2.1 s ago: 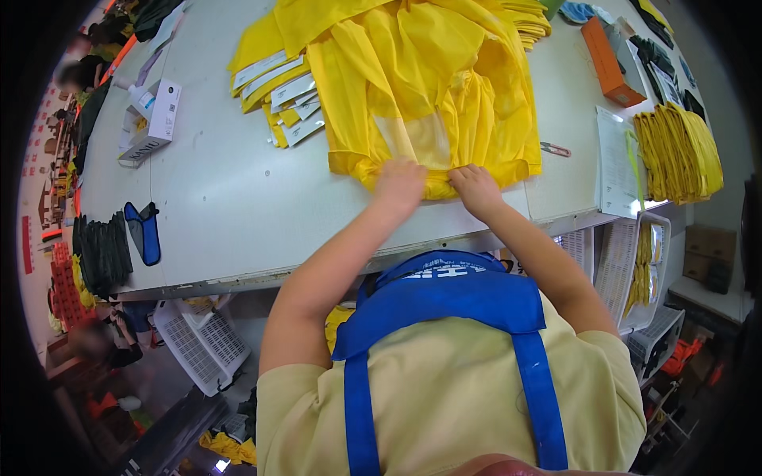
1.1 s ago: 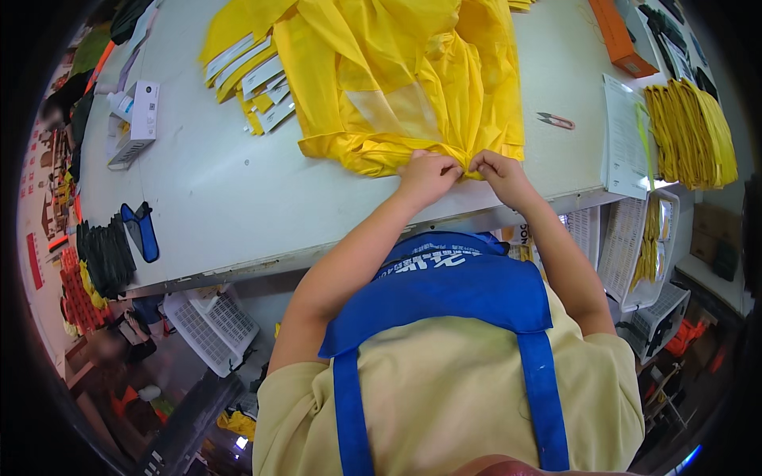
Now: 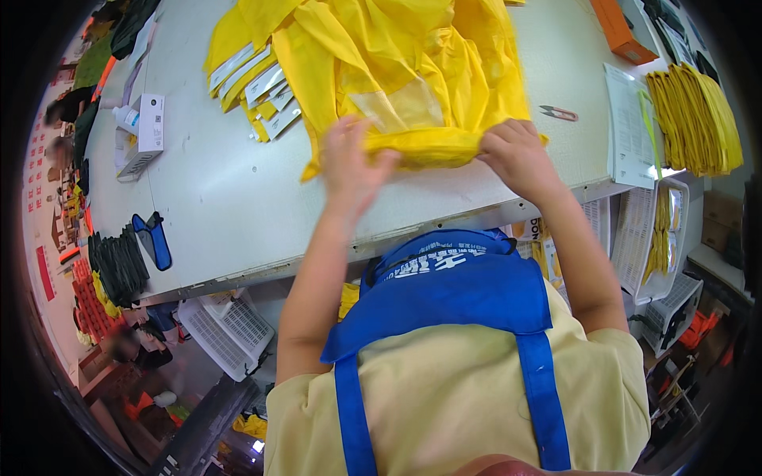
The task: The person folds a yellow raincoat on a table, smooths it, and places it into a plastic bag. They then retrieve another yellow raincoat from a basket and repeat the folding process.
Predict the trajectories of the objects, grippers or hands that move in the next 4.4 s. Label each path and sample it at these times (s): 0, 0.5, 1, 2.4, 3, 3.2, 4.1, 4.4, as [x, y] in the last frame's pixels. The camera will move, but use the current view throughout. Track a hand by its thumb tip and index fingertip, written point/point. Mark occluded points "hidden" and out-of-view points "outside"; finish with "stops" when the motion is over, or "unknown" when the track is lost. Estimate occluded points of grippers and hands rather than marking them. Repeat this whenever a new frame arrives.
yellow raincoat: [402, 74] [405, 66] [427, 65] [423, 73] [423, 65] [422, 68] [409, 93] [395, 97]
small thread snips: [560, 113] [560, 113] [560, 113] [517, 145] [529, 122] [534, 111] [414, 172] [372, 178]
left hand: [389, 150]/[374, 123] [453, 144]/[452, 124] [471, 177]/[479, 179] [463, 174]/[468, 179] [453, 170]/[446, 163] [440, 165]/[425, 156] [343, 169]/[351, 158] [342, 178]/[345, 154]
right hand: [486, 156]/[487, 147] [503, 113]/[499, 99] [539, 113]/[536, 102] [512, 154]/[518, 150] [525, 130]/[518, 137] [517, 119]/[518, 119] [408, 191]/[404, 163] [358, 209]/[357, 160]

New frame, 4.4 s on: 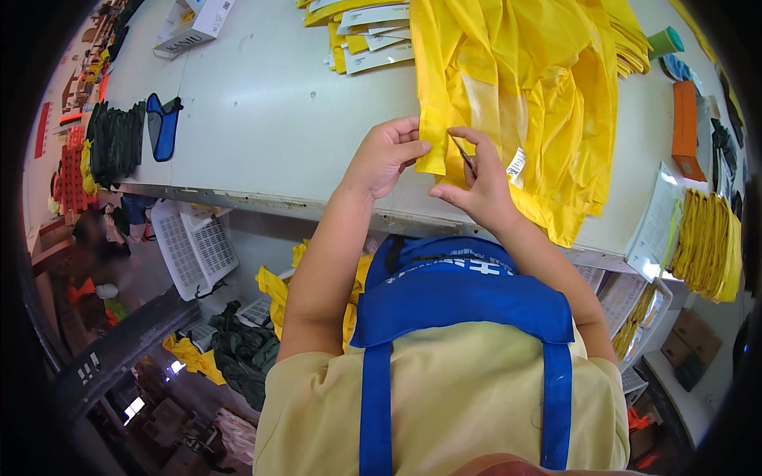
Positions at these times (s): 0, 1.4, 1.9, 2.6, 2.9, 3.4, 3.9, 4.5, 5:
yellow raincoat: [518, 101] [489, 26] [438, 108] [392, 106] [388, 111] [349, 116] [331, 119] [373, 123] [396, 93]
small thread snips: [467, 161] hidden hidden hidden [462, 225] [404, 118] [416, 133] [428, 106] [433, 121]
right hand: [433, 182]/[453, 136] [646, 233]/[652, 206] [541, 139]/[544, 125] [576, 115]/[567, 85] [457, 235]/[442, 211] [395, 136]/[386, 125] [399, 157]/[392, 141] [425, 138]/[416, 131] [427, 133]/[431, 128]

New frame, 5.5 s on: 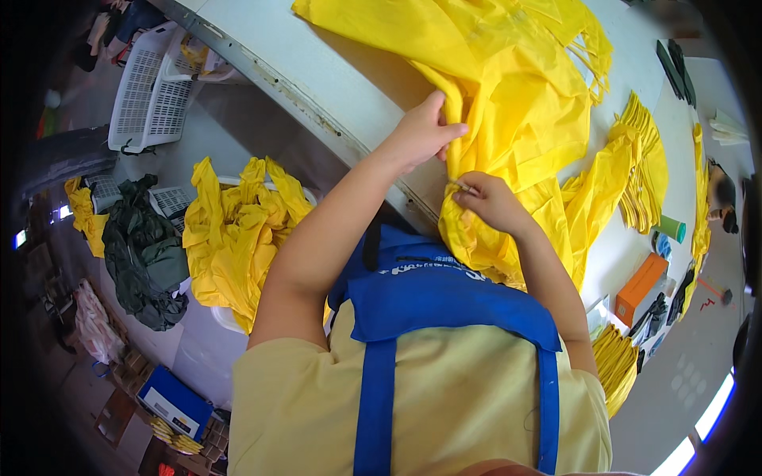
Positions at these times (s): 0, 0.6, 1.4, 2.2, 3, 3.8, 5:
yellow raincoat: [506, 119] [516, 134] [506, 129] [508, 141] [514, 117] [496, 90] [510, 115]
small thread snips: [468, 188] [544, 176] [509, 206] [603, 182] [530, 167] [537, 165] [554, 191]
left hand: [463, 127]/[461, 112] [486, 193]/[492, 167] [449, 120]/[451, 93] [439, 95]/[437, 91] [488, 157]/[484, 153] [507, 161]/[507, 157] [497, 174]/[500, 169]
right hand: [456, 199]/[457, 190] [531, 182]/[516, 169] [496, 223]/[482, 216] [585, 186]/[572, 179] [505, 175]/[505, 180] [521, 169]/[520, 169] [520, 195]/[517, 181]

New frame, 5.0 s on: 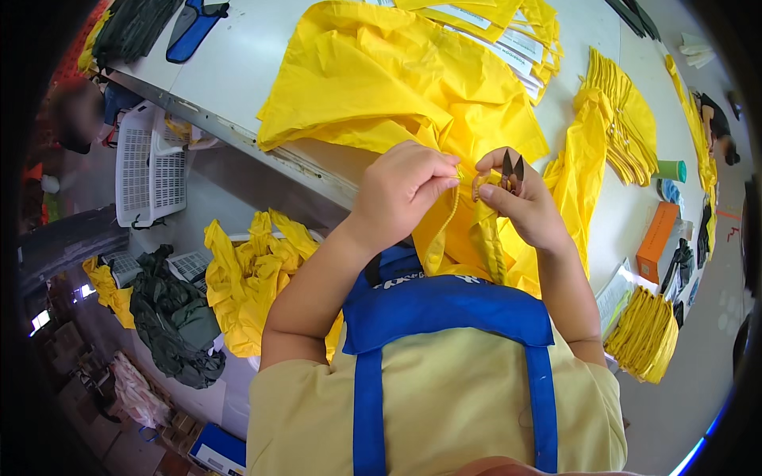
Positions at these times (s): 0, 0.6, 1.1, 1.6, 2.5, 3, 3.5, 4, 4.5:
yellow raincoat: [446, 119] [443, 123] [484, 133] [502, 191] [506, 174] [535, 185] [522, 176] [513, 181] [522, 208]
small thread snips: [512, 175] [500, 185] [508, 197] [606, 226] hidden hidden hidden hidden hidden
left hand: [449, 177]/[448, 171] [455, 195]/[454, 191] [470, 209]/[464, 193] [393, 118]/[403, 108] [405, 61]/[393, 32] [473, 75]/[462, 41] [474, 105]/[471, 42] [456, 80]/[453, 32] [492, 74]/[486, 45]
right hand: [479, 189]/[475, 177] [474, 200]/[480, 185] [483, 198]/[482, 180] [591, 223]/[608, 228] [538, 225]/[541, 212] [470, 145]/[494, 127] [510, 163]/[546, 157] [564, 245]/[563, 237] [500, 133]/[488, 145]

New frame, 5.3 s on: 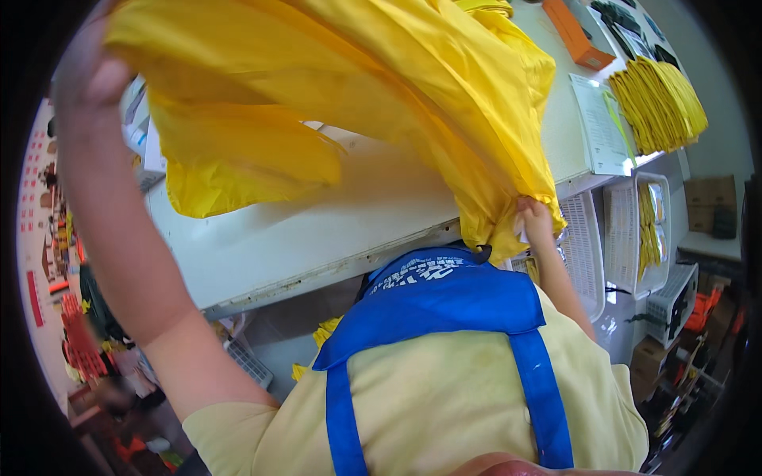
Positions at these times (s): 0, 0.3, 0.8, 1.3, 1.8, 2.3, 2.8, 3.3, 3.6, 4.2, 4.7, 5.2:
yellow raincoat: [381, 89] [398, 68] [378, 159] [372, 164] [353, 170] [367, 173] [361, 177] [326, 191] [328, 190] [297, 194] [330, 175] [346, 168]
left hand: outside [58, 144]/[69, 135] [312, 205]/[297, 180] [399, 223]/[408, 210] [391, 223]/[399, 210] [346, 238]/[341, 216] [348, 241]/[343, 225] [287, 255]/[280, 241] [281, 248]/[283, 245] [271, 231]/[268, 227] [278, 243]/[271, 236] [326, 156]/[314, 148]
right hand: [524, 200]/[523, 199] [607, 155]/[605, 163] [498, 177]/[496, 187] [493, 201]/[491, 200] [511, 185]/[516, 183] [418, 192]/[420, 188] [417, 195]/[425, 189] [343, 195]/[349, 181] [286, 216]/[295, 209] [285, 231]/[275, 228] [318, 195]/[302, 184] [354, 138]/[366, 130]

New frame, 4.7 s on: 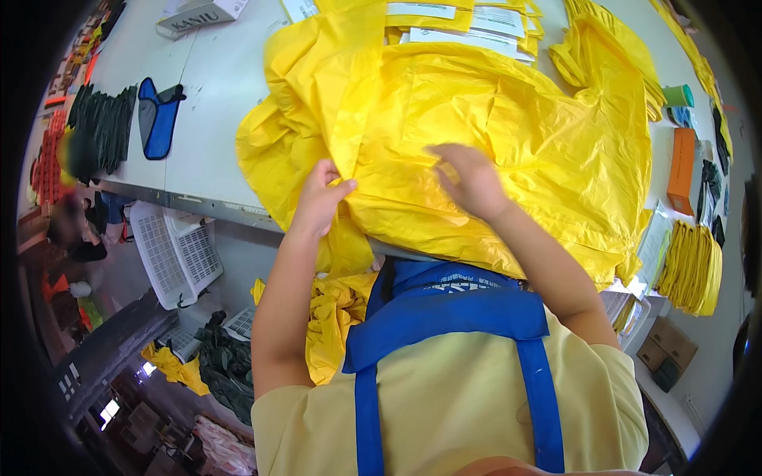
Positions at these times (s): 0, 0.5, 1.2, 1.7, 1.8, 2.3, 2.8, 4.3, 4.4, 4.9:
yellow raincoat: [458, 149] [474, 152] [501, 143] [560, 156] [556, 157] [513, 153] [491, 148] [471, 154] stops
small thread snips: [635, 179] [635, 179] [635, 179] [635, 179] [638, 180] [593, 138] [558, 133] [536, 102] [541, 105] [546, 112]
left hand: [355, 181]/[347, 167] [470, 129]/[455, 108] [519, 131]/[523, 116] [501, 140]/[518, 133] [507, 146]/[523, 139] [545, 184]/[553, 172] [539, 188]/[546, 174] [534, 175]/[536, 142] [534, 173]/[535, 137] [531, 182]/[531, 145]
right hand: [445, 167]/[439, 147] [497, 127]/[508, 127] [575, 180]/[585, 169] [637, 189]/[642, 203] [632, 177]/[638, 190] [587, 132]/[581, 129] [563, 141]/[562, 129] [521, 111]/[525, 112] [526, 112]/[529, 115] [552, 118]/[551, 103]

